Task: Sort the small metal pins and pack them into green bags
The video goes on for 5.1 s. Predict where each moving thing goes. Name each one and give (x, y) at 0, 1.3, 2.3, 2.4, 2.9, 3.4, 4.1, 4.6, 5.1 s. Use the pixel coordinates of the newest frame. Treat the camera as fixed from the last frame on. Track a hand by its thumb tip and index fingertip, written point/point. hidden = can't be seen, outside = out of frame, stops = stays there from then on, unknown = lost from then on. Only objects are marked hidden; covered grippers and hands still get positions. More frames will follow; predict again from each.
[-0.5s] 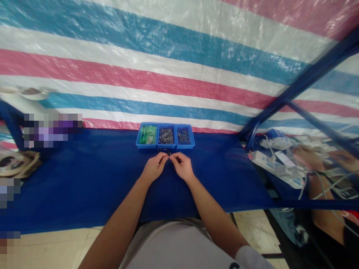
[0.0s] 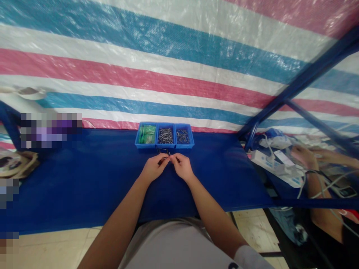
left hand: (168, 159)/(169, 158) (166, 156)/(167, 157) (161, 153)/(163, 158) (161, 153)/(163, 158) (162, 153)/(163, 157) (165, 155)/(165, 155) (168, 159)/(168, 155) (164, 155)/(165, 157) (165, 156)/(165, 156)
right hand: (171, 156)/(170, 162) (172, 154)/(171, 158) (173, 149)/(172, 148) (170, 151)/(171, 141) (169, 158)/(165, 154) (171, 155)/(169, 156) stops

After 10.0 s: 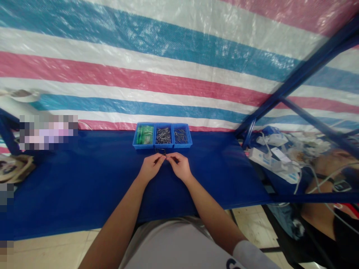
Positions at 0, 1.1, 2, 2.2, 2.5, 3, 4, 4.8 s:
left hand: (164, 157)/(165, 160) (164, 157)/(164, 163) (164, 157)/(164, 160) (164, 157)/(162, 164) (166, 159)/(165, 159) (165, 158)/(166, 157) (163, 156)/(161, 163) (156, 152)/(157, 159)
right hand: (167, 157)/(166, 156) (167, 159)/(165, 157) (167, 158)/(165, 155) (166, 159)/(163, 158) (168, 158)/(166, 157) (168, 156)/(168, 157) (168, 155)/(169, 163) (168, 150)/(166, 144)

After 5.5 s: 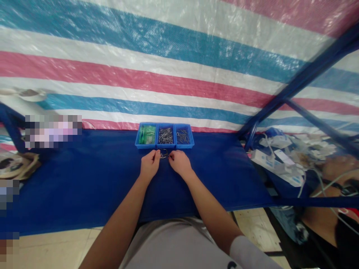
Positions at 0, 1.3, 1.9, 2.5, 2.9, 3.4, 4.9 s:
left hand: (159, 152)/(159, 158) (161, 153)/(164, 151) stops

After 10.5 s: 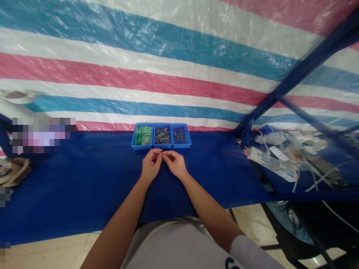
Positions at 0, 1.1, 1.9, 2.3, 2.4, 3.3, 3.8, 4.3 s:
left hand: (161, 154)/(161, 151) (162, 154)/(161, 150) (161, 153)/(160, 151) (163, 155)/(162, 151) (163, 155)/(162, 151) (157, 152)/(159, 149) stops
right hand: (163, 155)/(161, 154) (164, 155)/(162, 154) (163, 157)/(160, 156) (165, 154)/(164, 154) (165, 153)/(165, 154) (167, 151)/(166, 160) (164, 151)/(161, 148) (161, 158)/(156, 156)

